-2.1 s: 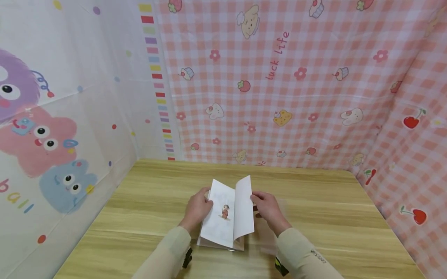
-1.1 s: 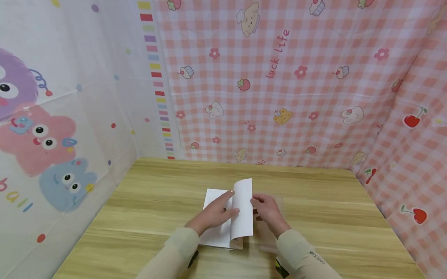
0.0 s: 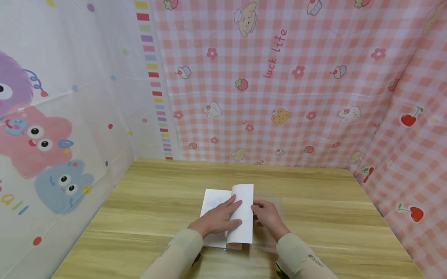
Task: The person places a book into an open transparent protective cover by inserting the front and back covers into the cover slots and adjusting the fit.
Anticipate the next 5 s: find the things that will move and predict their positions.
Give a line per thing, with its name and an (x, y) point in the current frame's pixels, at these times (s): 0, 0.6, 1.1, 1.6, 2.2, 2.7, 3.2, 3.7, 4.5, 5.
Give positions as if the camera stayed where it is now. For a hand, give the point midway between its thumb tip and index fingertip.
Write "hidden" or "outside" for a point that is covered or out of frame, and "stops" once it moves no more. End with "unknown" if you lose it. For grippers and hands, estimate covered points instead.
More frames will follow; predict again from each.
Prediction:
left hand: (239, 207) (242, 208) (242, 208) (239, 210) (242, 212) (246, 213) (243, 210) (245, 211) (242, 209) (240, 206)
right hand: (248, 202) (253, 203) (262, 204) (259, 210) (259, 211) (253, 211) (250, 212) stops

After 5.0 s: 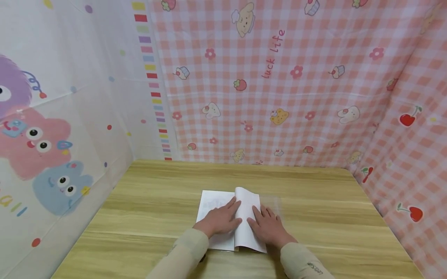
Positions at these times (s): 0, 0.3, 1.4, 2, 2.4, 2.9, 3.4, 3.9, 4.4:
left hand: (239, 206) (240, 207) (241, 209) (242, 210) (243, 211) (243, 213) stops

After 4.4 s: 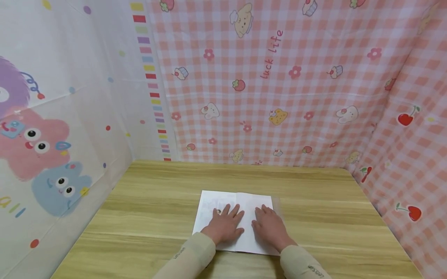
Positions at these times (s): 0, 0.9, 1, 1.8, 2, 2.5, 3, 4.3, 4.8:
illustrated paperback book: (236, 222) (236, 222) (236, 222) (236, 221) (235, 221) (236, 220) (235, 219) (225, 220) (221, 221)
transparent plastic book cover: (240, 222) (240, 223) (240, 223) (240, 222) (240, 222) (240, 221) (239, 219) hidden (232, 216)
right hand: (253, 211) (275, 206) (275, 205) (275, 203) (276, 202) (274, 198) (270, 194) unknown

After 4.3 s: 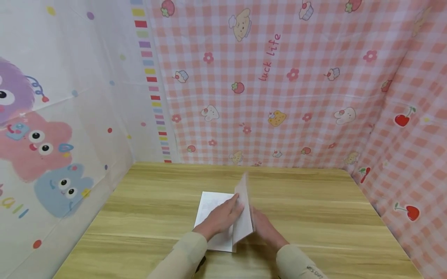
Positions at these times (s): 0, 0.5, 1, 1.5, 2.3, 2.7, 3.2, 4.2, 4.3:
illustrated paperback book: (225, 220) (221, 221) (218, 221) (218, 220) (218, 219) (218, 220) (218, 220) (217, 202) (222, 198)
transparent plastic book cover: hidden (232, 216) (226, 217) (221, 218) (218, 219) (218, 220) (218, 220) (217, 202) (222, 198)
left hand: (238, 195) (236, 183) (233, 186) (220, 188) (204, 200) (212, 214) (230, 214) (226, 201) (228, 198)

